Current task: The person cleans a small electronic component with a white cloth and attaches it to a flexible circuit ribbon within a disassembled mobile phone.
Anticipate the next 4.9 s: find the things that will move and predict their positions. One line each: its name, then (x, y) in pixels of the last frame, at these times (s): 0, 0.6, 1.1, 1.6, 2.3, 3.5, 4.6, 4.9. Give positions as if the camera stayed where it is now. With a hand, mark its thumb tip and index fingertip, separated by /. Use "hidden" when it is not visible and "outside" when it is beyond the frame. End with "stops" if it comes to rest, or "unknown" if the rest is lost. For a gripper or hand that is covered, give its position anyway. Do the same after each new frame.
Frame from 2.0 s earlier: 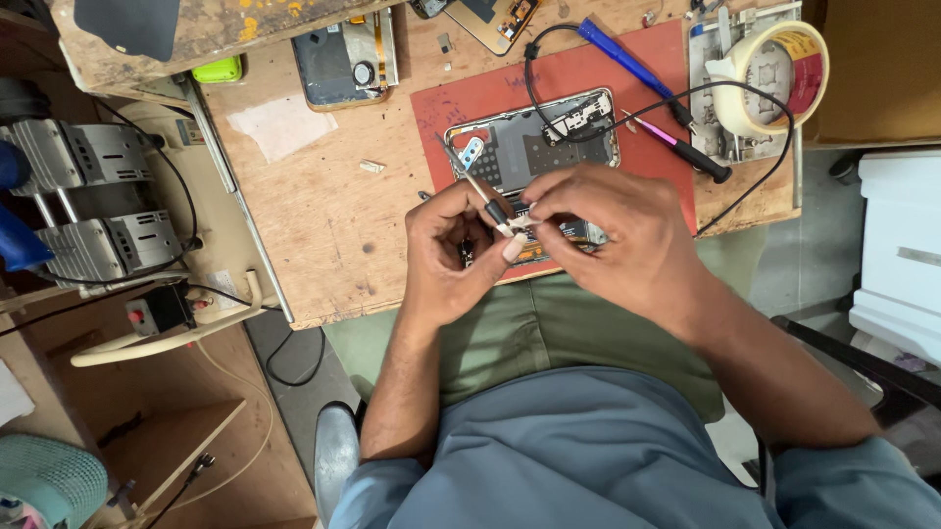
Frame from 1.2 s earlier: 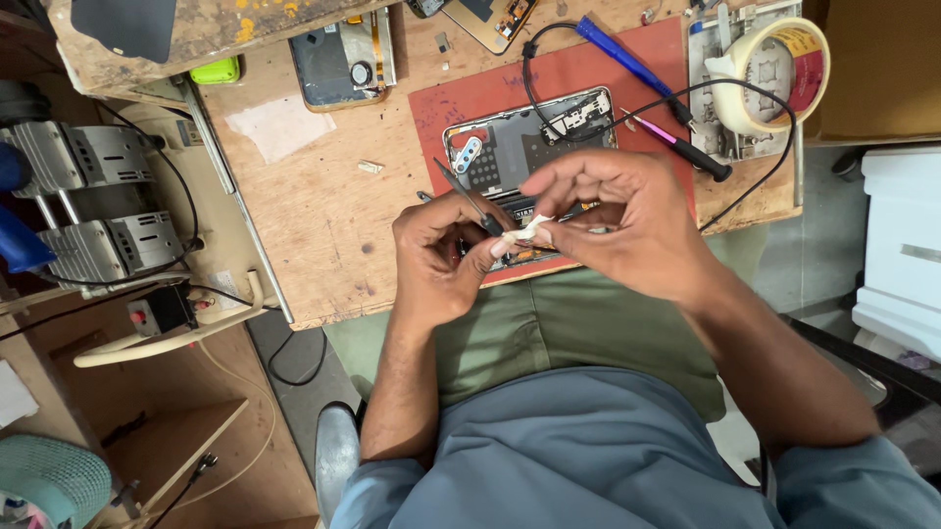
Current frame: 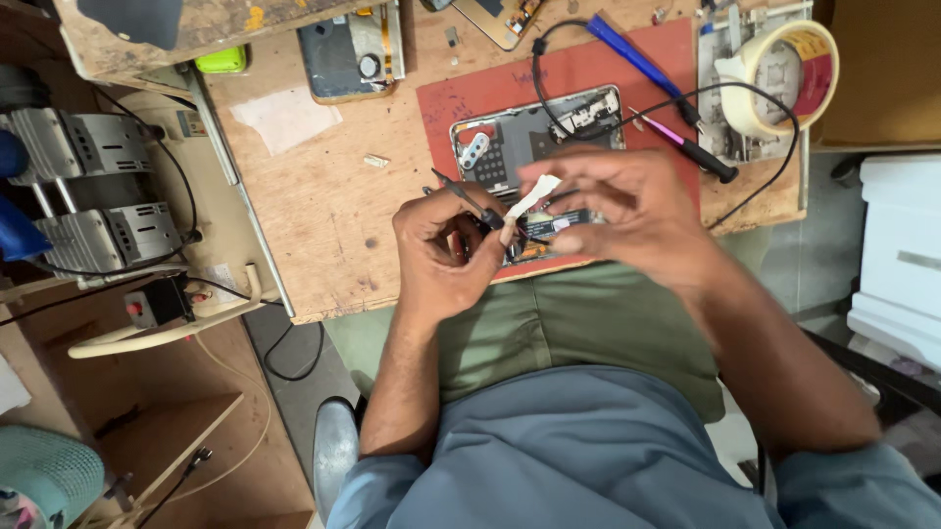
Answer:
metal-tipped probe with black cable: (490, 217) (505, 209) (506, 205) (500, 204) (492, 206) (502, 205) (571, 212) (559, 216)
small white strip of tape: (532, 195) (543, 206) (543, 214) (539, 204) (536, 201) (546, 202) (612, 202) (596, 205)
left hand: (500, 228)/(496, 231) (508, 225)/(505, 225) (509, 218)/(501, 212) (497, 205)/(460, 147) (492, 205)/(481, 165) (502, 208)/(485, 187) (572, 223)/(563, 202) (564, 225)/(552, 203)
right hand: (558, 242)/(535, 176) (530, 223)/(524, 212) (530, 222)/(530, 206) (530, 218)/(523, 210) (535, 234)/(526, 217) (543, 224)/(531, 212) (588, 223)/(592, 211) (575, 227)/(577, 217)

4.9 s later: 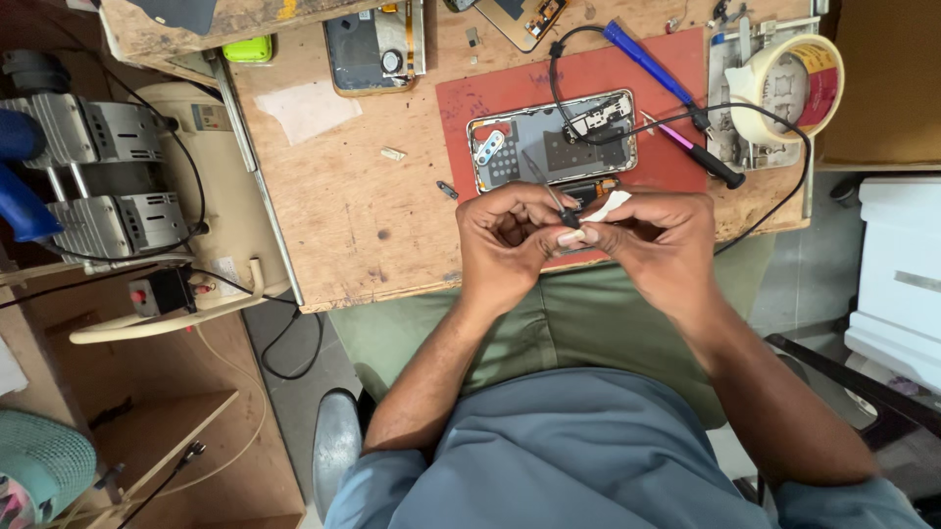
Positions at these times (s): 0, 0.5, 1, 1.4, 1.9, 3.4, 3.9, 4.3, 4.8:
metal-tipped probe with black cable: (569, 217) (543, 204) (506, 203) (449, 197) (470, 195) (503, 209) stops
small white strip of tape: (606, 209) (585, 205) (551, 194) (485, 176) (511, 184) (530, 181) stops
left hand: (574, 227)/(563, 204) (545, 210)/(548, 201) (520, 210)/(520, 197) (454, 202)/(451, 186) (478, 203)/(477, 185) (509, 218)/(500, 198) stops
right hand: (584, 230)/(587, 220) (573, 230)/(566, 210) (653, 184)/(657, 167) (473, 263)/(478, 244) (486, 268)/(488, 262) (543, 223)/(548, 206) (570, 217)/(579, 204) (603, 202)/(595, 183) (574, 216)/(565, 205)

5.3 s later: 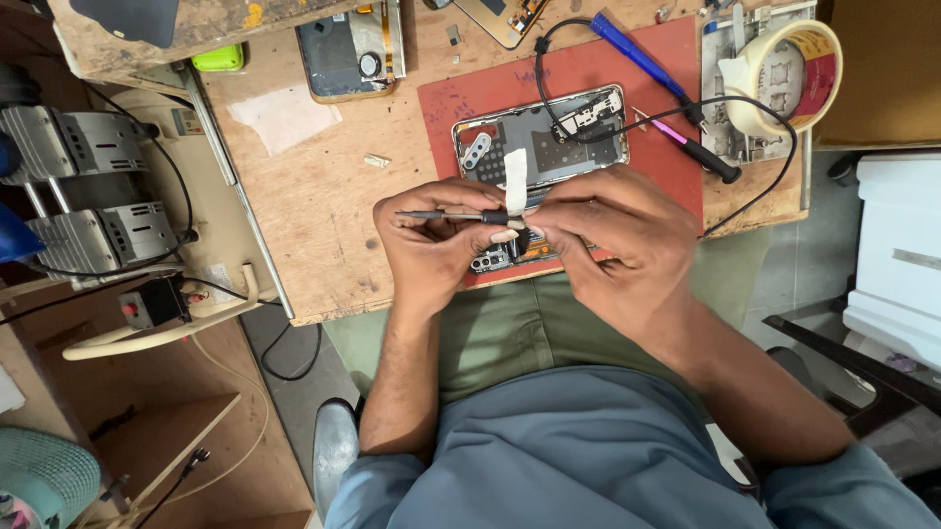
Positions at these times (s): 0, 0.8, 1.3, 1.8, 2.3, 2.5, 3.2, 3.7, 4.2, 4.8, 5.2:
metal-tipped probe with black cable: (494, 216) (493, 220) (490, 222) (488, 229) (485, 231) (483, 229) (483, 244) (486, 248) (495, 231) (506, 229) (508, 230)
small white strip of tape: (516, 184) (524, 187) (526, 196) (525, 201) (519, 202) (519, 201) (525, 216) (525, 218) (527, 220) (545, 215) (541, 214)
left hand: (506, 227)/(490, 201) (505, 228)/(489, 208) (495, 220)/(483, 210) (487, 232)/(485, 214) (496, 233)/(481, 215) (491, 228)/(477, 215) (492, 230)/(477, 227) (495, 238)/(484, 233) (495, 253)/(492, 211) (518, 240)/(525, 224) (513, 238)/(525, 229)
right hand: (545, 222)/(534, 206) (545, 222)/(533, 211) (546, 224)/(529, 217) (537, 229)/(538, 215) (523, 234)/(529, 218) (513, 245)/(526, 210) (526, 250)/(526, 227) (529, 252)/(530, 237) (544, 237)/(542, 221) (552, 240)/(548, 227) (553, 238)/(548, 225)

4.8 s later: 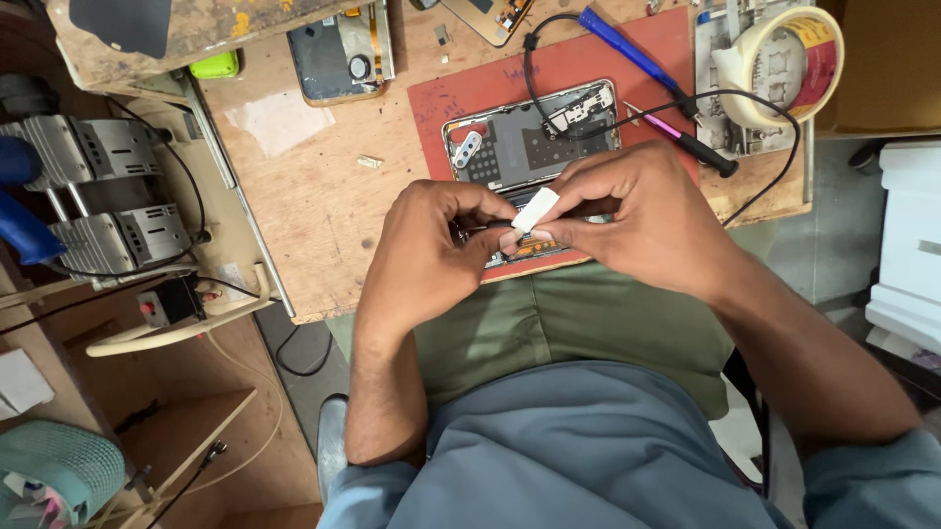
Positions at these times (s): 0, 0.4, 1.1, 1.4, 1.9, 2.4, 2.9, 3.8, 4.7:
metal-tipped probe with black cable: (497, 225) (499, 226) (499, 231) (499, 229) (496, 221) (501, 225) (504, 235) (515, 233) (525, 258)
small white strip of tape: (535, 210) (532, 209) (530, 250) (530, 249) (517, 240) (527, 238) (529, 242) (537, 251) (541, 241)
left hand: (509, 236)/(516, 220) (506, 234)/(516, 225) (514, 242)/(523, 229) (523, 239)/(522, 226) (512, 227)/(509, 222) (515, 231)/(515, 225) (520, 243)/(521, 228) (517, 236)/(520, 236) (535, 258)/(542, 248)
right hand: (544, 235)/(539, 222) (545, 233)/(540, 220) (554, 226)/(535, 224) (553, 231)/(536, 224) (533, 229)/(533, 204) (558, 250)/(578, 224) (554, 232)/(546, 228) (547, 241)/(546, 228) (543, 238)/(517, 242)

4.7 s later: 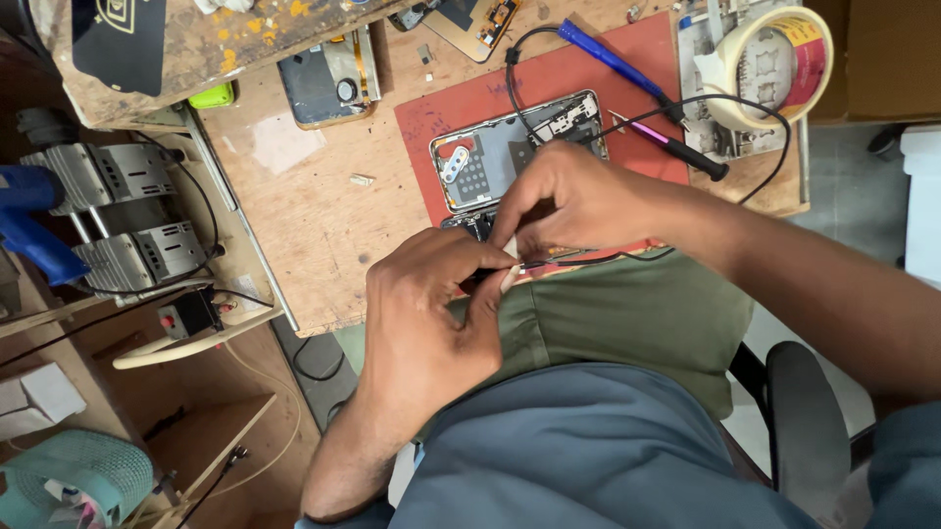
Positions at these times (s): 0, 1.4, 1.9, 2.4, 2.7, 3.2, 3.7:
metal-tipped probe with black cable: (497, 270) (483, 251) (482, 246) (481, 249) (490, 240) stops
small white strip of tape: (512, 253) (501, 235) (501, 231) (498, 242) (501, 249) (505, 246) (494, 242)
left hand: (498, 272)/(502, 264) (494, 258)/(501, 232) (495, 243)/(475, 191) (485, 256)/(492, 209) (470, 256)/(492, 239) (488, 260)/(498, 240) (465, 258)/(485, 231)
right hand: (520, 247)/(495, 253) (525, 252)/(516, 242) (520, 238)/(529, 208) (518, 241)/(512, 234) (525, 240)/(514, 227) (527, 232)/(516, 229) (519, 239)/(509, 223)

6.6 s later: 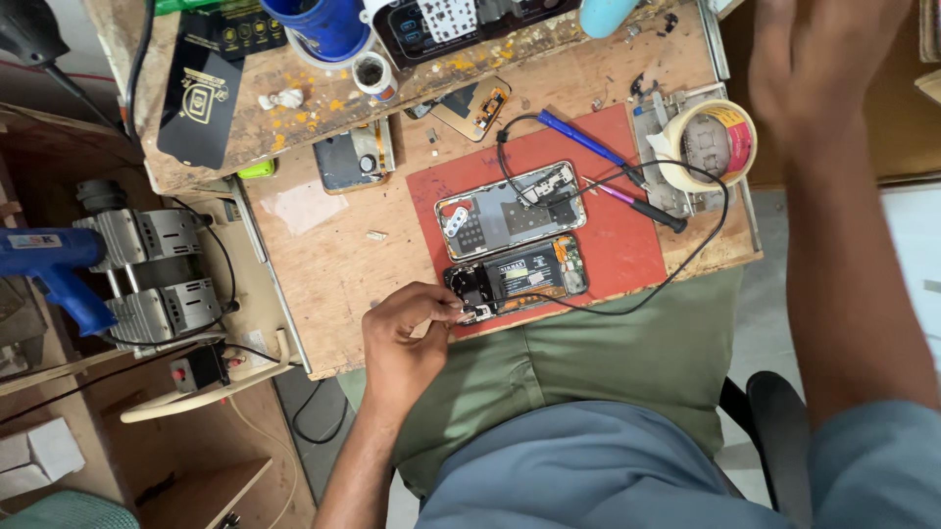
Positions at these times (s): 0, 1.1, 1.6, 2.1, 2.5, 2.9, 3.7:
metal-tipped probe with black cable: (459, 309) (473, 279) (470, 298) (476, 278) (482, 278) (486, 292) (486, 290)
roll of masking tape: (707, 147) (735, 158) (890, 78) (655, 252) (598, 286) (610, 289) (644, 315)
left hand: (442, 318)/(449, 315) (480, 281)/(481, 269) (481, 298)/(484, 291) (495, 278)/(503, 252) (533, 275)/(530, 271) (526, 290)/(519, 296) (545, 310)/(509, 330)
right hand: (787, 41)/outside (740, 165)/(764, 127) (904, 78)/(908, 48) (695, 264)/(694, 225) (594, 335)/(598, 298) (596, 312)/(597, 255) (585, 367)/(586, 364)

